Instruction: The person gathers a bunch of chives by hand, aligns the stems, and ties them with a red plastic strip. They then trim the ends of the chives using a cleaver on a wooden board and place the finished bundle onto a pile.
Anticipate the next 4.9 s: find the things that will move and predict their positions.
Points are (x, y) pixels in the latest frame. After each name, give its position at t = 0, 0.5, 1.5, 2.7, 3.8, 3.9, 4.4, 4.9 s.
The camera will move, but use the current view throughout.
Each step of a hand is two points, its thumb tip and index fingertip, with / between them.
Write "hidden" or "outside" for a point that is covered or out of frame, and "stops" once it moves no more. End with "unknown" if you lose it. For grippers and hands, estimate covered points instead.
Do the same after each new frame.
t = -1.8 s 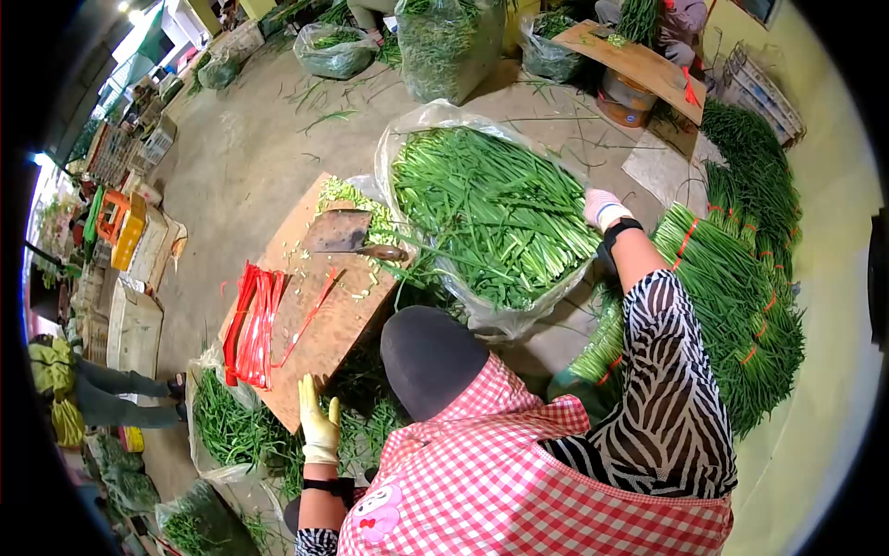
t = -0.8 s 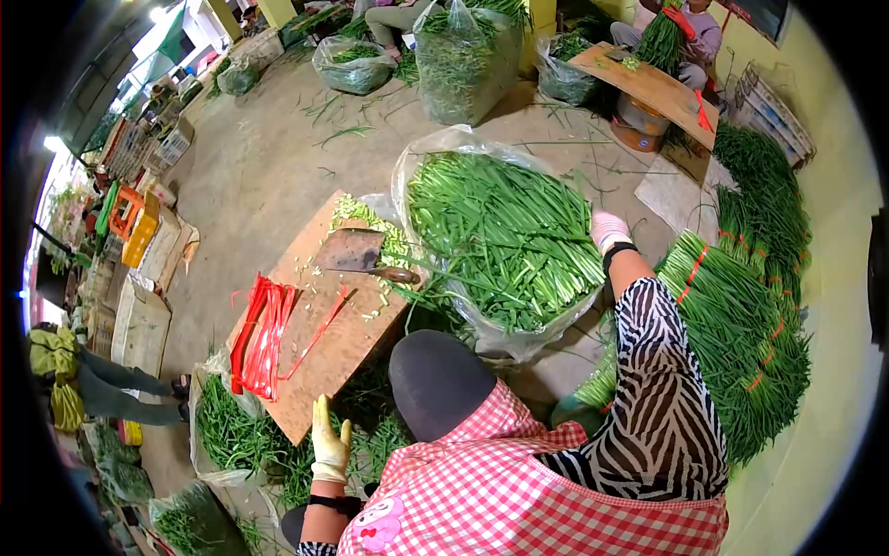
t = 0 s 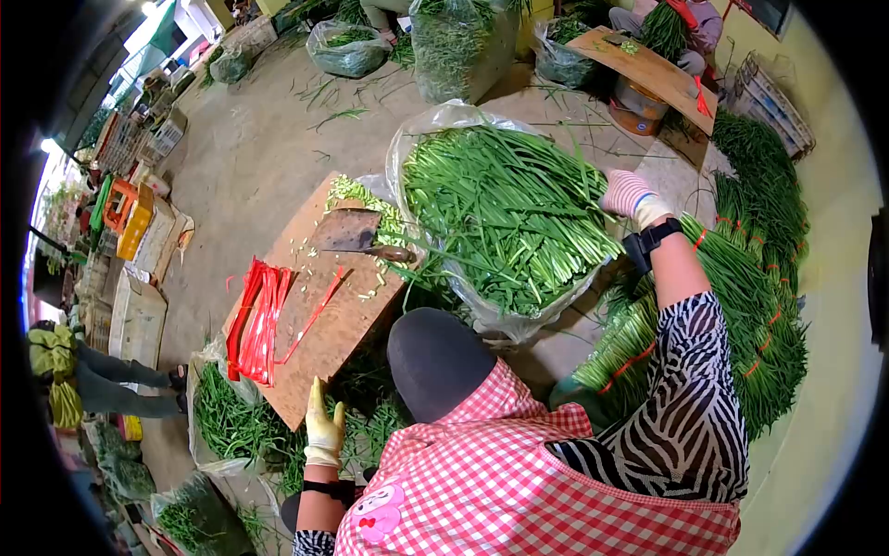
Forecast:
bunch of green chives: hidden hidden hidden hidden hidden hidden (565, 216) (570, 186)
left hand: (340, 406)/(315, 377) (334, 406)/(311, 377) (335, 407)/(314, 377) (337, 407)/(317, 378) (314, 397)/(298, 370) (314, 391)/(299, 363) (333, 398)/(322, 368) (333, 396)/(321, 366)
right hand: (606, 201)/(607, 183) (597, 221)/(593, 216) (565, 237)/(593, 222) (596, 224)/(609, 223) (620, 211)/(627, 219) (616, 220)/(623, 224) (585, 248)/(597, 233) (617, 211)/(631, 214)

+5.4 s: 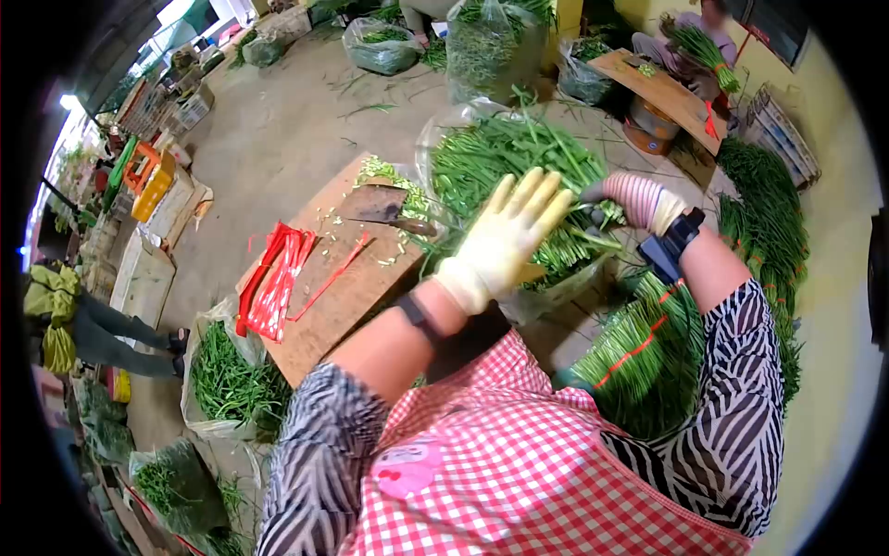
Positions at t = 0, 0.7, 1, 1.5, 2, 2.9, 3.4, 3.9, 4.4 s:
bunch of green chives: (553, 164) (309, 254) (260, 342) (419, 370) (417, 384) (247, 433) (269, 395) (275, 406) (288, 404)
left hand: (539, 266)/(567, 190) (336, 222)/(311, 176) (230, 326)/(231, 312) (364, 370)/(415, 373) (366, 369)/(404, 377) (247, 436)/(248, 412) (309, 414)/(312, 393) (303, 431)/(302, 409) (315, 432)/(312, 410)
right hand: (600, 220)/(577, 207) (296, 141)/(328, 228) (269, 368)/(238, 311) (379, 391)/(398, 377) (395, 376)/(392, 381) (238, 393)/(227, 377) (238, 384)/(238, 353) (255, 333)/(263, 339) (273, 356)/(278, 335)

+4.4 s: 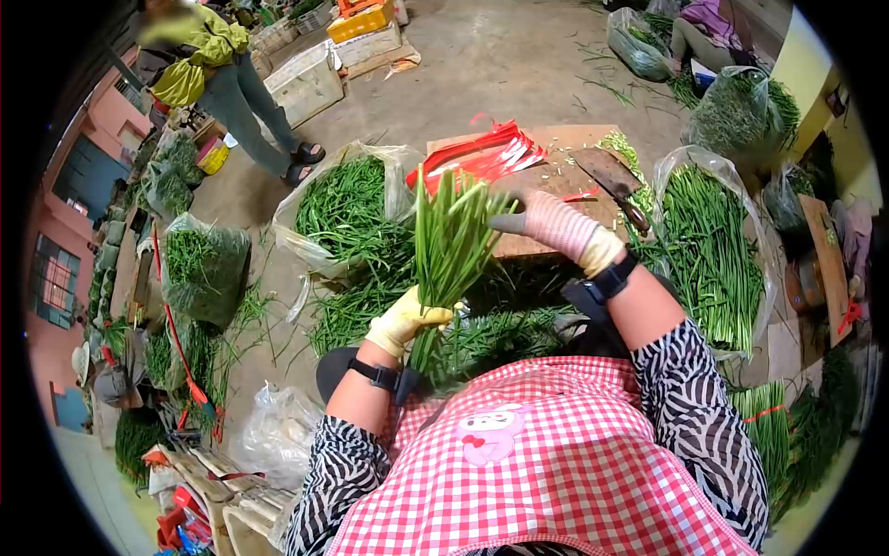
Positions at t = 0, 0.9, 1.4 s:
right hand: (491, 225)/(496, 211) (505, 220)/(493, 207) (513, 214)/(511, 211)

